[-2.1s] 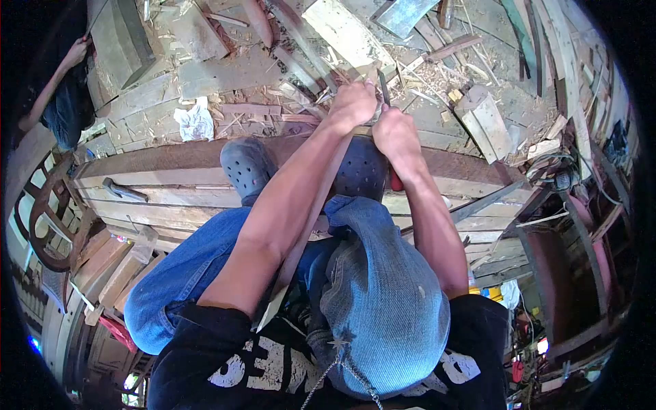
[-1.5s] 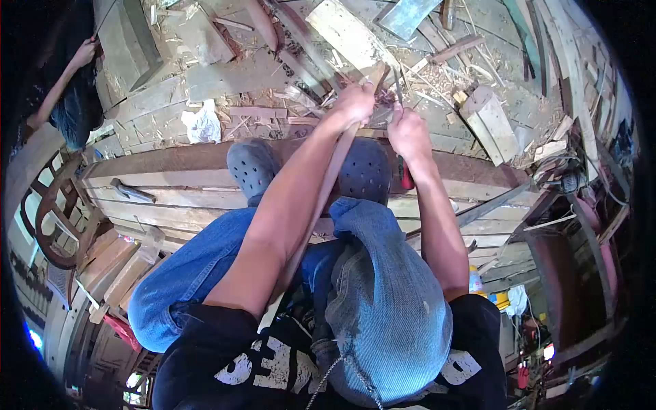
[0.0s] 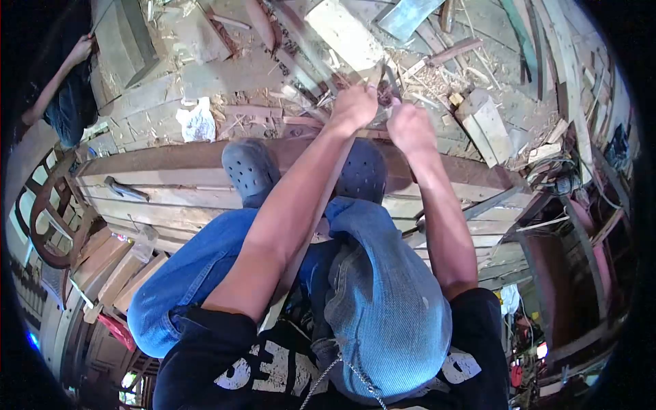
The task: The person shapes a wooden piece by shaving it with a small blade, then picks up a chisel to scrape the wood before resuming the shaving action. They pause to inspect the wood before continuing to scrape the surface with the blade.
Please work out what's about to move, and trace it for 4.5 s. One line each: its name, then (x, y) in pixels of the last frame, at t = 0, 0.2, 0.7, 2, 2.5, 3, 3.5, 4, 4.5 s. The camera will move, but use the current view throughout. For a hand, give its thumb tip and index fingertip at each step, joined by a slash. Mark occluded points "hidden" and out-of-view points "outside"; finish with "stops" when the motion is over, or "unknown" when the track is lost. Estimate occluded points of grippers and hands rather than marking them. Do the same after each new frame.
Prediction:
flat metal file with red and black handle: (402, 119) (398, 129) (396, 133) (392, 136) (396, 116) (396, 135) (387, 135) stops
left hand: (369, 84)/(361, 97) (372, 86)/(361, 100) (379, 90)/(368, 98) (375, 89)/(363, 97) (379, 98)/(369, 105) (378, 91)/(364, 96) stops
right hand: (396, 102)/(399, 118) (396, 117)/(399, 130) (392, 117)/(394, 127) (386, 119)/(388, 127) (382, 97)/(387, 106) (387, 121)/(388, 130) (383, 121)/(384, 129) (380, 119)/(381, 126) (377, 108)/(383, 121)

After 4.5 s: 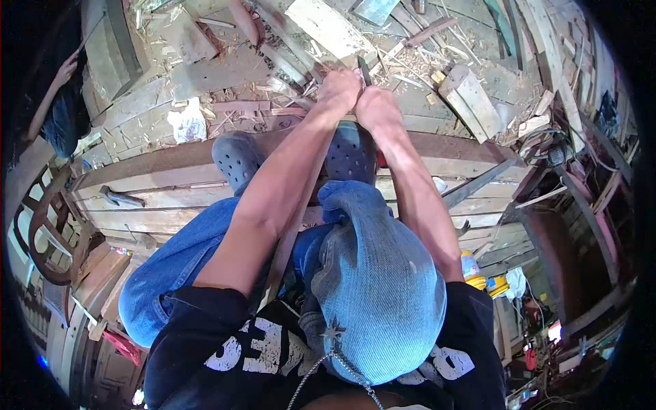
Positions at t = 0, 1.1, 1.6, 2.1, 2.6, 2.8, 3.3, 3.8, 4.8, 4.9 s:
long thin wooden stick: (312, 180) (316, 171) (313, 172) (309, 176) (311, 174) (311, 175) (314, 170) (379, 72) (513, 235) (509, 233)
flat metal file with red and black handle: (372, 109) (379, 101) (367, 100) (370, 94) (368, 100) (367, 98) (376, 103) (446, 60) (623, 154) (619, 140)
left hand: (360, 70)/(346, 80) (359, 66)/(346, 78) (354, 64)/(342, 76) (356, 73)/(347, 76) (354, 62)/(341, 74) (350, 59)/(339, 70) (353, 64)/(345, 78) (418, 40)/(419, 60) (468, 185)/(439, 288) (469, 164)/(432, 289)
right hand: (360, 86)/(367, 100) (371, 83)/(372, 66) (353, 73)/(362, 65) (363, 73)/(367, 57) (354, 77)/(362, 63) (361, 83)/(362, 67) (373, 79)/(378, 71) (437, 32)/(421, 41) (597, 140)/(575, 40) (596, 133)/(557, 24)

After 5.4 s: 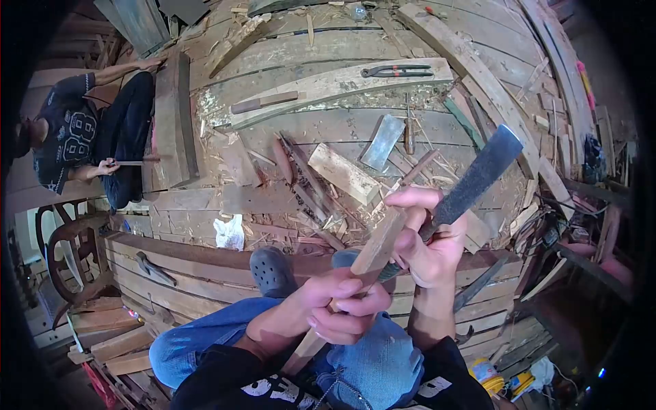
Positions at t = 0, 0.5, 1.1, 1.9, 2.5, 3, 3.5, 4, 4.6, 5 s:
long thin wooden stick: (363, 272) (351, 301) (338, 291) (337, 295) (328, 298) (326, 284) (327, 290) stops
flat metal file with red and black handle: (437, 222) (445, 206) (387, 193) (375, 205) (371, 210) (368, 238) (366, 236) (371, 234) (362, 233) (363, 235)
left hand: (349, 275)/(336, 305) (385, 267)/(361, 302) (358, 222)/(365, 245) (321, 222)/(339, 239) (336, 226)/(344, 242) (348, 206)/(349, 223) (352, 200)/(352, 216) (351, 215)/(349, 233) stops
right hand: (392, 237)/(391, 197) (421, 192)/(413, 192) (363, 167)/(372, 177) (308, 213)/(317, 222) (355, 187)/(357, 191) (363, 226)/(367, 211) (361, 225)/(363, 211) (364, 220)/(368, 205) (348, 215)/(359, 206) (355, 225)/(363, 216)

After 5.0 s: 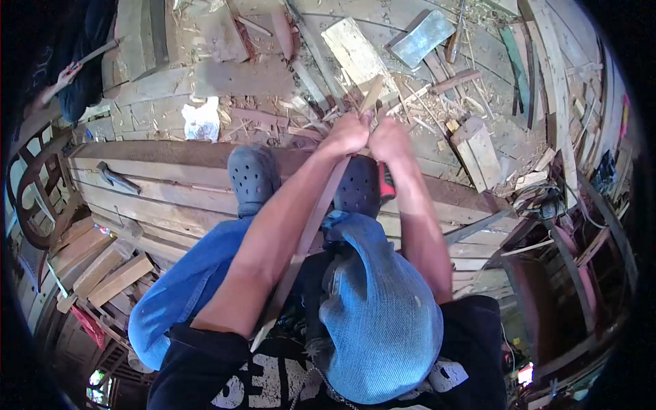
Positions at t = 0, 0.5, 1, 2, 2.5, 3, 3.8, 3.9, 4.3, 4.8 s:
left hand: (370, 110)/(363, 131) (369, 111)/(362, 131) (372, 112)/(363, 131) (371, 117)/(363, 130) (367, 114)/(358, 131) (369, 115)/(361, 130) (374, 133)/(364, 133) (375, 124)/(364, 122) (373, 124)/(364, 130) (372, 119)/(359, 128)
right hand: (373, 127)/(384, 118) (380, 121)/(385, 105) (370, 115)/(385, 108) (366, 112)/(379, 106) (367, 118)/(382, 109) (366, 115)/(381, 109) (367, 116)/(380, 107) (366, 112)/(380, 103) (365, 116)/(379, 111) (366, 118)/(379, 113)

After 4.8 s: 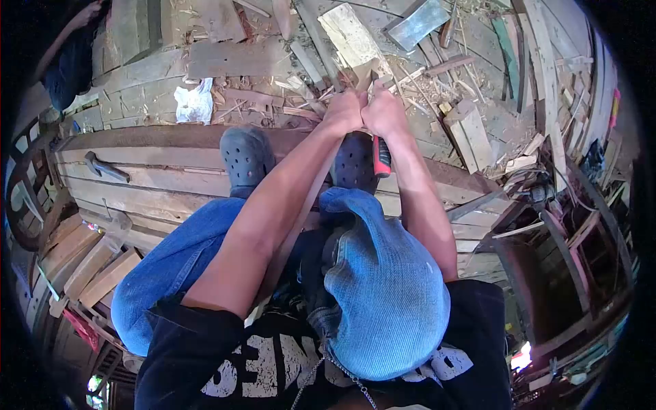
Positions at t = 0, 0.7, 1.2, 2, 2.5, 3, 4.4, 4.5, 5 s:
flat metal file with red and black handle: (378, 121) (379, 122) (380, 118) (378, 110) (381, 123) (378, 101) (376, 119) stops
left hand: (371, 97)/(357, 106) (367, 94)/(356, 105) (367, 95)/(356, 107) (369, 99)/(358, 104) (368, 95)/(353, 107) (365, 96)/(353, 105) (356, 79)/(362, 98) (358, 78)/(364, 100) (364, 78)/(371, 100)
right hand: (366, 94)/(378, 90) (366, 94)/(378, 89) (366, 96)/(377, 86) (369, 87)/(379, 79) (371, 96)/(383, 84) (366, 86)/(378, 76) (367, 100)/(378, 85) (367, 101)/(380, 84) (363, 107)/(378, 87)

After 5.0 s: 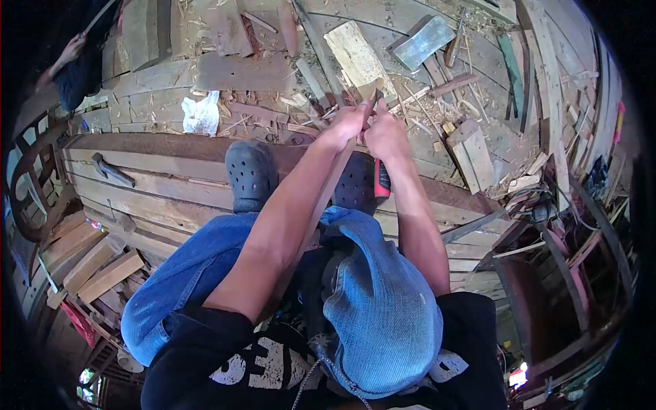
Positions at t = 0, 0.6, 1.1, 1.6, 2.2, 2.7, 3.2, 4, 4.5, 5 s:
flat metal file with red and black handle: (380, 141) (377, 143) (382, 140) (384, 144) (379, 145) (378, 142) (390, 143) (385, 139) (391, 144) (385, 126)
right hand: (365, 128)/(381, 108) (373, 124)/(382, 103) (374, 126)/(385, 103) (378, 127)/(387, 106) (369, 132)/(386, 106) (370, 121)/(384, 106) (384, 121)/(388, 102) (380, 111)/(389, 96) (385, 119)/(388, 102) (375, 108)/(388, 92)

